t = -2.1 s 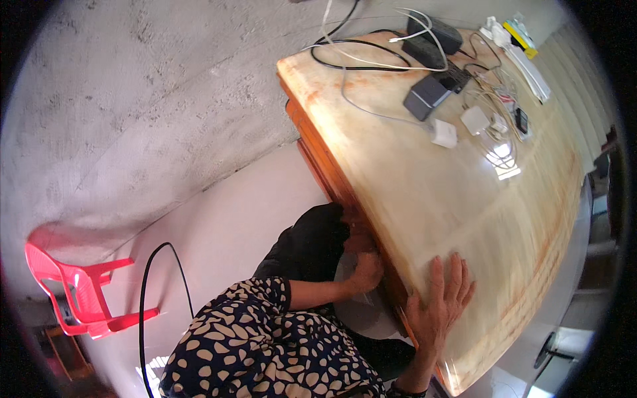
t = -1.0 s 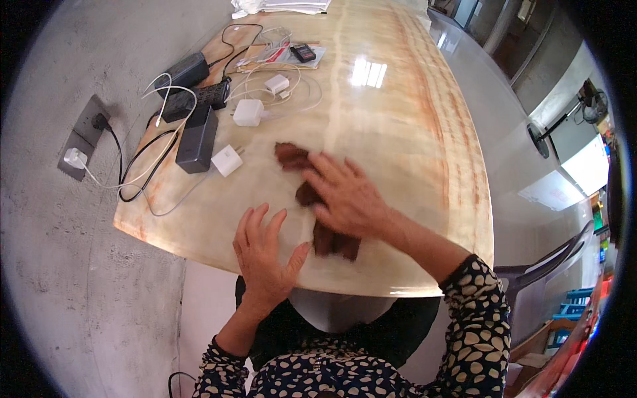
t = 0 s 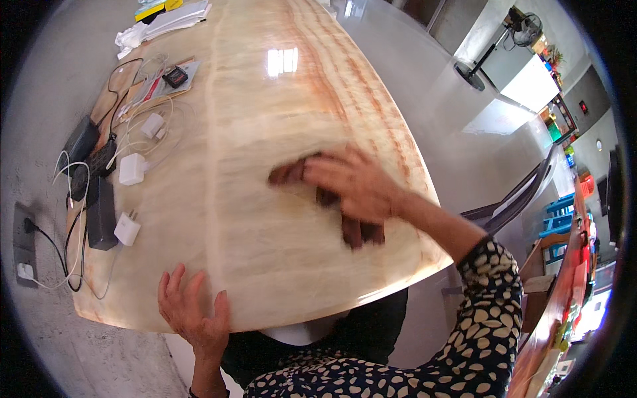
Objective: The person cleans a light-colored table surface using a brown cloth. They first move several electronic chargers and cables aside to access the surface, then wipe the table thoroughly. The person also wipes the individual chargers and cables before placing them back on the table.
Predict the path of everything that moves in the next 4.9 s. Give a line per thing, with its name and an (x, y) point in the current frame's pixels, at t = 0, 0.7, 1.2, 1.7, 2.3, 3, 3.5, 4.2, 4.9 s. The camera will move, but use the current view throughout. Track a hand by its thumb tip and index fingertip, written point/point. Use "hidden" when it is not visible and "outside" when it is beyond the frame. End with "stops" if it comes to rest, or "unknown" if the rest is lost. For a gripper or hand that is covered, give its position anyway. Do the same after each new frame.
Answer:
brown cloth: (333, 194) (411, 172) (439, 260) (362, 294) (373, 272) (348, 284) (345, 278) (372, 265) (373, 189)
left hand: (220, 297)/(202, 278) (214, 288)/(199, 274) (217, 288)/(204, 270) (211, 289)/(200, 268) (208, 284)/(199, 264) unknown
right hand: (348, 198)/(312, 175) (416, 161)/(410, 153) (459, 262)/(451, 249) (354, 284)/(370, 282) (377, 265)/(390, 263) (341, 283)/(343, 280) (345, 278)/(336, 273) (354, 284)/(373, 256) (370, 234)/(359, 202)

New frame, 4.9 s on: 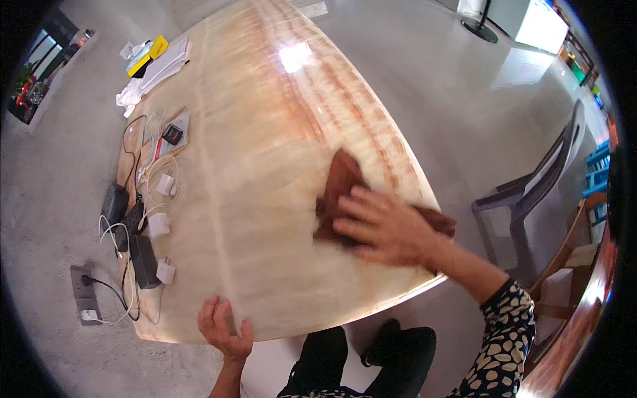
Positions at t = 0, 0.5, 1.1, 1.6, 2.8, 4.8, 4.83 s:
brown cloth: (356, 207) (355, 202) (335, 89) (328, 179) (227, 122) (174, 106) (174, 103)
left hand: (241, 322)/(225, 304) (276, 274)/(246, 250) (310, 199)/(271, 187) (302, 205)/(274, 186) (318, 205)/(276, 203) (250, 134)/(222, 137) (250, 133)/(222, 137)
right hand: (360, 251)/(343, 223) (362, 235)/(341, 217) (335, 103)/(324, 87) (346, 204)/(319, 193) (222, 139)/(208, 129) (170, 118)/(160, 117) (169, 117)/(160, 114)

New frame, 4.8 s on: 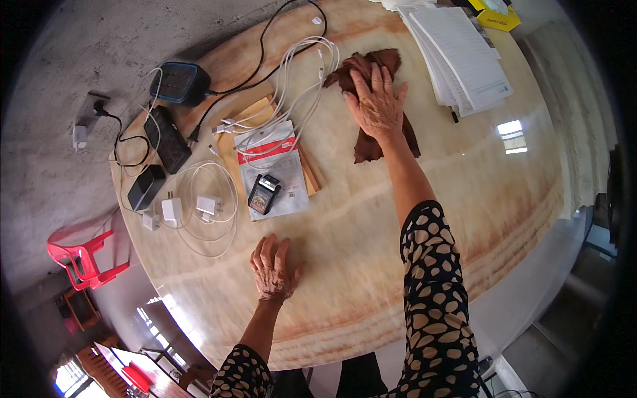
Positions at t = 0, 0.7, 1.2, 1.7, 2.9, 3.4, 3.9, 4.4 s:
brown cloth: (373, 99) (445, 184) (343, 265) (456, 186) (455, 266) (516, 245) (429, 300) (302, 351)
left hand: (298, 264)/(287, 241) (302, 257)/(285, 235) (296, 257)/(283, 236) (294, 258)/(280, 239) (283, 245)/(273, 227) (268, 245)/(259, 226) (286, 259)/(278, 245) (293, 337)/(281, 326)
right hand: (346, 99)/(351, 77) (418, 178)/(430, 159) (335, 281)/(326, 264) (447, 189)/(459, 170) (443, 269)/(452, 251) (514, 232)/(525, 226) (464, 293)/(463, 281) (318, 348)/(333, 336)

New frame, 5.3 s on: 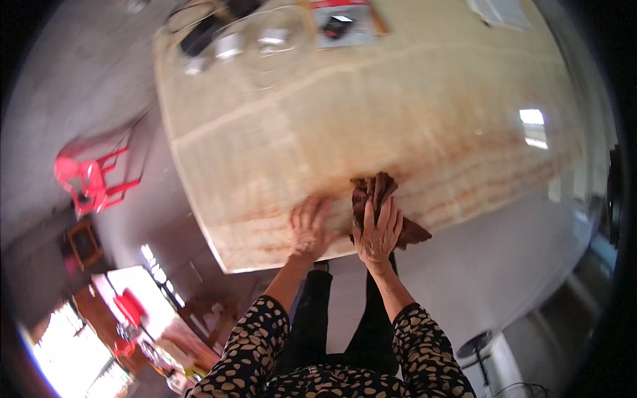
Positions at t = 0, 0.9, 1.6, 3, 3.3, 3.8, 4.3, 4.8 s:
brown cloth: (380, 207) (282, 235) (501, 129) (530, 64) (547, 75) (513, 146) (543, 111) (558, 78)
left hand: (339, 231)/(326, 201) (233, 244)/(222, 244) (423, 122)/(412, 92) (446, 105)/(421, 79) (438, 104)/(419, 76) (455, 104)/(449, 80) (508, 102)/(504, 79) (510, 105)/(503, 82)
right hand: (356, 222)/(370, 201) (276, 258)/(260, 247) (491, 132)/(496, 113) (522, 60)/(524, 48) (540, 67)/(544, 60) (503, 153)/(508, 135) (537, 113)/(539, 98) (552, 74)/(554, 64)

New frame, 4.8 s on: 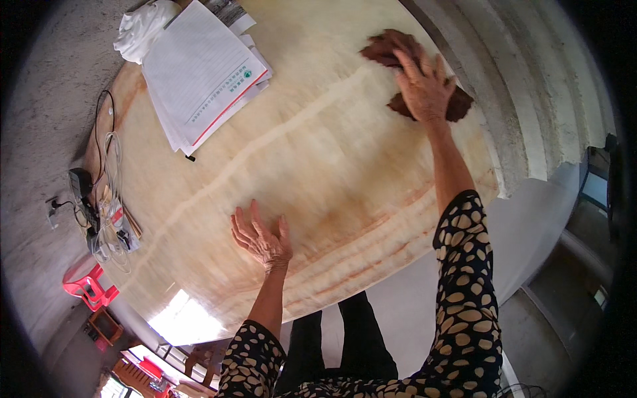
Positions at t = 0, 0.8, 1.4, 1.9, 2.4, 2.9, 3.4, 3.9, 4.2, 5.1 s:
brown cloth: (413, 76) (341, 262) (477, 202) (341, 275) (326, 297) (427, 149) (406, 54) outside (355, 40) outside
left hand: (281, 215)/(252, 201) (269, 201)/(242, 189) (263, 207)/(240, 195) (286, 234)/(254, 213) (279, 264)/(264, 246) (290, 165)/(264, 147) (294, 129)/(262, 116) (298, 133)/(265, 119) (297, 129)/(263, 115) (307, 133)/(269, 121)
right hand: (398, 76)/(399, 54) (330, 276)/(331, 261) (476, 187)/(487, 185) (349, 261)/(356, 254) (322, 303)/(328, 288) (400, 169)/(405, 144) (388, 77)/(380, 51) (348, 14)/outside (346, 72)/(333, 51) (302, 8)/outside

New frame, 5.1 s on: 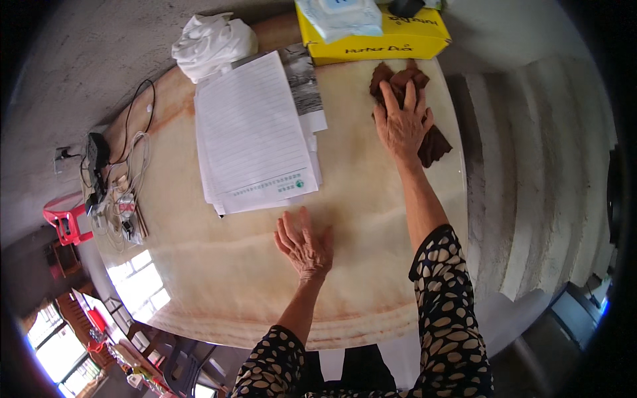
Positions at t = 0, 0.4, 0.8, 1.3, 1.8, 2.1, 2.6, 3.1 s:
brown cloth: (406, 107) (353, 105) (357, 139) (350, 214) (277, 234) (232, 289) (321, 324) (447, 303)
left hand: (328, 228)/(302, 210) (327, 229)/(302, 210) (324, 228)/(300, 208) (316, 234)/(289, 208) (216, 304)/(200, 296) (203, 303)/(195, 292) (216, 292)/(198, 281) (274, 310)/(252, 296)
right hand: (377, 108)/(382, 86) (328, 126)/(322, 109) (330, 163)/(323, 144) (326, 231)/(326, 214) (249, 246)/(246, 229) (221, 308)/(213, 296) (306, 339)/(300, 331) (425, 299)/(446, 298)

